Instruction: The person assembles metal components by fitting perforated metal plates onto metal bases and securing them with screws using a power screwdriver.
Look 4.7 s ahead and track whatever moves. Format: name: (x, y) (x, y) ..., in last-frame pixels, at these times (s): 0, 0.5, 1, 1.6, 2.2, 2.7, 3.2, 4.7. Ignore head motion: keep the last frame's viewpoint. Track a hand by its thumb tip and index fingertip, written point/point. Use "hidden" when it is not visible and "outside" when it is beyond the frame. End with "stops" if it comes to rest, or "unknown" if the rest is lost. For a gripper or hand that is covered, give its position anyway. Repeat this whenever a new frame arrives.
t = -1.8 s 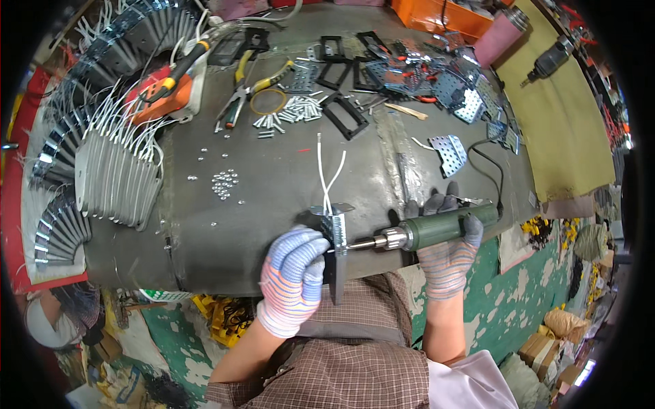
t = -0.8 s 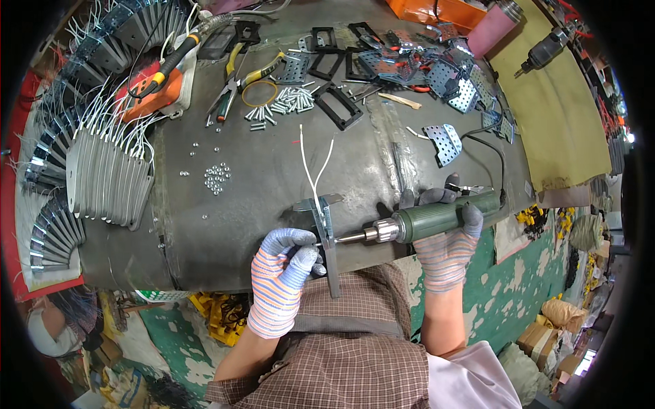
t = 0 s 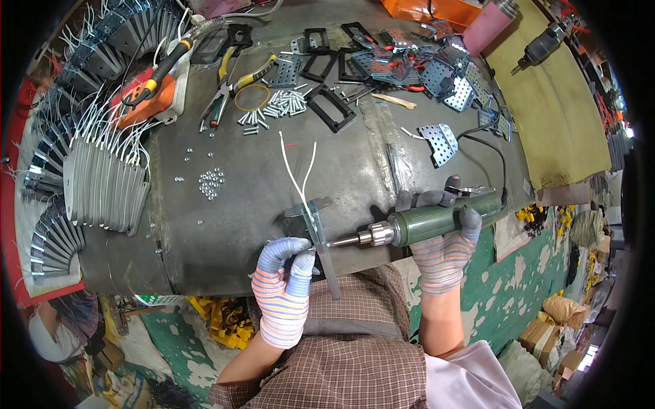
wired metal base with perforated plates attached: (321, 248) (320, 248) (314, 252) (320, 236) (322, 234) (316, 235) stops
left hand: (311, 256)/(301, 247) (325, 268)/(298, 244) (314, 271)/(289, 242) (301, 285)/(313, 280) (222, 192)/(219, 183) (279, 255)/(275, 245) (298, 262)/(291, 252) (294, 259)/(296, 248)
right hand: (472, 211)/(455, 180) (475, 212)/(459, 178) (455, 210)/(445, 176) (474, 217)/(452, 180) (470, 214)/(446, 177) (466, 212)/(442, 175) (465, 216)/(450, 179) (464, 208)/(442, 171)

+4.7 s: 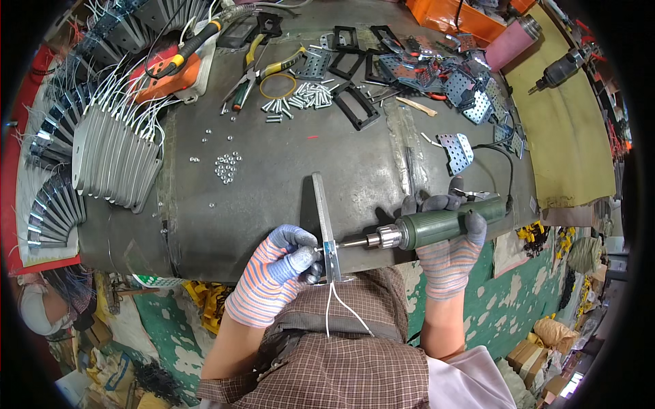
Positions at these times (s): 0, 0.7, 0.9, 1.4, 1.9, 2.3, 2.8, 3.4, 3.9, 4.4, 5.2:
green power screwdriver: (436, 226) (434, 227) (433, 226) (502, 207) (484, 153) (492, 172) stops
wired metal base with perforated plates attached: (326, 230) (325, 233) (321, 232) (332, 234) (321, 218) (108, 244) (119, 241) stops
gray metal base with white wires: hidden hidden hidden hidden hidden (101, 146) (93, 147) (194, 214) (264, 240) (303, 247) (299, 250)
perforated metal plate: hidden hidden hidden hidden hidden hidden hidden hidden (369, 197) (334, 212) (294, 207)
left hand: (307, 251)/(310, 240) (315, 254)/(311, 244) (315, 255)/(307, 246) (313, 239)/(332, 216) (327, 258)/(306, 231) (128, 241)/(111, 248) (83, 144)/(71, 140) (154, 234)/(156, 180) (246, 235)/(254, 207) (296, 240)/(304, 211) (288, 233)/(306, 219)
right hand: (477, 216)/(458, 179) (471, 219)/(464, 186) (472, 221)/(466, 184) (527, 195)/(506, 172) (485, 170)/(498, 153) (402, 221)/(407, 199) (381, 225)/(382, 210) (404, 84)/(398, 65) (407, 181)/(398, 163) (348, 203)/(358, 190) (301, 192)/(310, 182)

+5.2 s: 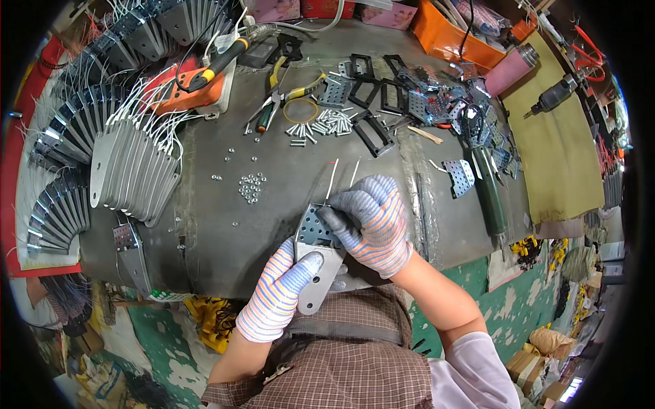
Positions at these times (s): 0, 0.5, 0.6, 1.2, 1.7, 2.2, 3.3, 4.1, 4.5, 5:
gray metal base with white wires: (316, 268) (264, 245) (265, 247) (281, 247) (268, 245) (301, 234) (467, 236) (388, 255) (369, 260) (368, 258)
perforated metal plate: (319, 228) (252, 209) (252, 211) (275, 223) (257, 211) (315, 215) (489, 202) (401, 222) (375, 225) (373, 222)
perforated metal plate: (418, 105) (418, 105) (418, 105) (418, 105) (418, 105) (418, 105) (418, 103) (331, 244) (361, 244) (360, 239)
silver screw: hidden hidden hidden (302, 167) (309, 198) (317, 236) hidden hidden hidden hidden
left hand: (315, 252)/(329, 239) (237, 226)/(262, 217) (238, 228)/(262, 219) (271, 244)/(273, 226) (246, 230)/(266, 219) (313, 243)/(307, 228) (401, 122)/(406, 102) (308, 244)/(299, 236) (334, 235)/(321, 233) (333, 236)/(321, 231)
right hand: (326, 214)/(335, 206) (303, 146)/(312, 133) (302, 152)/(312, 137) (316, 229)/(319, 224) (309, 174)/(311, 157) (329, 248)/(328, 231) (487, 245)/(489, 204) (403, 274)/(398, 223) (381, 281)/(377, 227) (379, 277)/(375, 223)

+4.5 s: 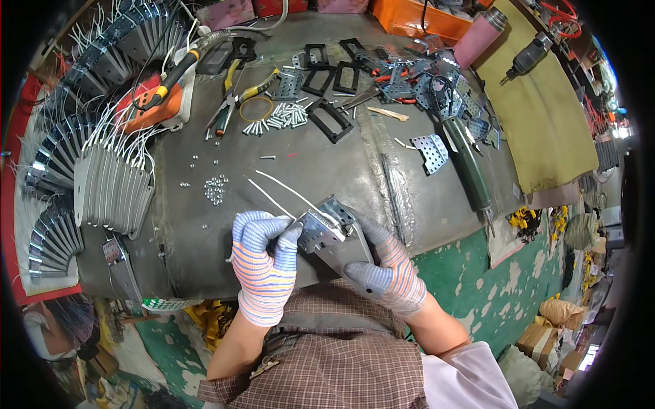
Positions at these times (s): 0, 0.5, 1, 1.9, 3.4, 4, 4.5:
green power screwdriver: (469, 170) (469, 170) (469, 170) (466, 160) (433, 228) (436, 224) (432, 228)
perforated metal plate: (339, 212) (336, 208) (334, 215) (330, 227) (344, 231) (343, 230) (336, 232)
perforated metal plate: (316, 232) (314, 228) (323, 227) (325, 229) (333, 230) stops
left hand: (296, 226)/(282, 226) (295, 227)/(281, 223) (301, 226)/(290, 222) (330, 251)/(315, 241) (316, 250)/(308, 233) (224, 182)/(223, 174) (317, 256)/(315, 246)
right hand: (350, 269)/(342, 214) (347, 265)/(339, 210) (343, 271)/(337, 214) (466, 181)/(482, 155) (461, 217)/(442, 189) (461, 214)/(442, 186) (462, 218)/(450, 190)

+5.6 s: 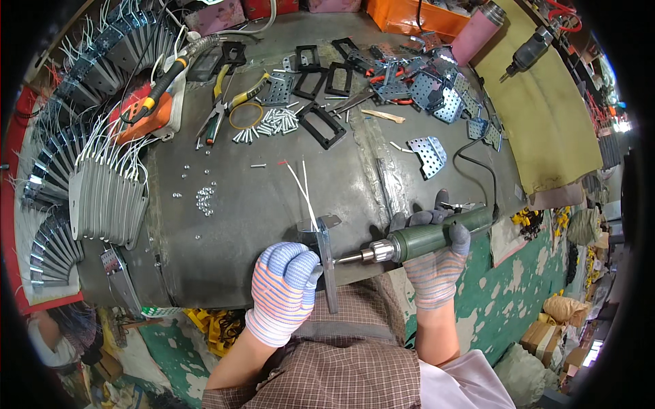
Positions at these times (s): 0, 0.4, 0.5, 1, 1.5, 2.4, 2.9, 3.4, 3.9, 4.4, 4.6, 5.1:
gray metal base with white wires: (327, 266) (329, 265) (328, 265) (328, 265) (324, 269) (311, 268) (323, 248) (336, 241) (327, 242) stops
perforated metal plate: (325, 240) (328, 238) (326, 238) (325, 239) (324, 243) (308, 246) (331, 276) (343, 269) (332, 272) stops
perforated metal plate: (320, 241) (322, 240) (320, 240) (320, 241) (319, 244) (295, 253) (324, 278) (331, 273) stops
left hand: (316, 269)/(316, 257) (301, 266)/(304, 257) (302, 263)/(307, 255) (308, 265)/(310, 253) (319, 269)/(305, 261) (320, 287)/(291, 257) (307, 297)/(313, 288) (219, 206)/(211, 191) (247, 222)/(241, 211) (312, 267)/(305, 255) (316, 267)/(309, 254) (318, 269)/(310, 258)
right hand: (459, 227)/(447, 193) (460, 223)/(446, 190) (459, 223)/(446, 190) (458, 224)/(446, 197) (465, 235)/(459, 197) (451, 224)/(441, 194) (480, 233)/(462, 189) (470, 226)/(454, 196) (469, 228)/(453, 190) (470, 231)/(456, 190) (468, 230)/(455, 190) (469, 233)/(460, 199)

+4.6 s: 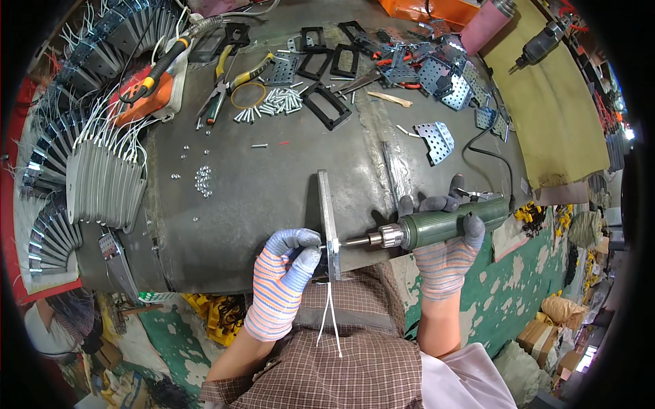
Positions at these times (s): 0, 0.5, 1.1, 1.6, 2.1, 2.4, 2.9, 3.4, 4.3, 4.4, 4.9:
green power screwdriver: (437, 226) (438, 229) (444, 226) (478, 142) (473, 160) stops
gray metal base with white wires: (330, 228) (330, 230) (326, 229) (284, 218) (117, 274) (114, 261) hidden hidden (110, 262) stops
perforated metal plate: (336, 259) (335, 261) (332, 260) (292, 202) (103, 266) (108, 249) hidden hidden (99, 246) stops
gray metal base with white wires: hidden hidden hidden hidden (92, 178) (92, 178) (92, 178) (78, 249) (247, 250) (260, 251) (298, 259)
perforated metal plate: hidden hidden hidden hidden hidden hidden hidden hidden (339, 213) (340, 214) (289, 219)
left hand: (316, 253)/(310, 240) (319, 255)/(311, 244) (316, 251)/(308, 244) (297, 249)/(285, 236) (146, 279)/(114, 283) (125, 262)/(107, 264) (84, 222)/(68, 216) (70, 249)/(67, 216) (223, 244)/(240, 215) (240, 242)/(253, 215) (287, 246)/(302, 226)
right hand: (475, 220)/(461, 178) (476, 224)/(466, 188) (483, 222)/(469, 177) (470, 165)/(492, 123) (428, 201)/(438, 174) (371, 220)/(371, 196) (367, 223)/(367, 208) (391, 144)/(398, 122) (361, 200)/(379, 180) (352, 217)/(371, 204) (305, 209)/(312, 194)

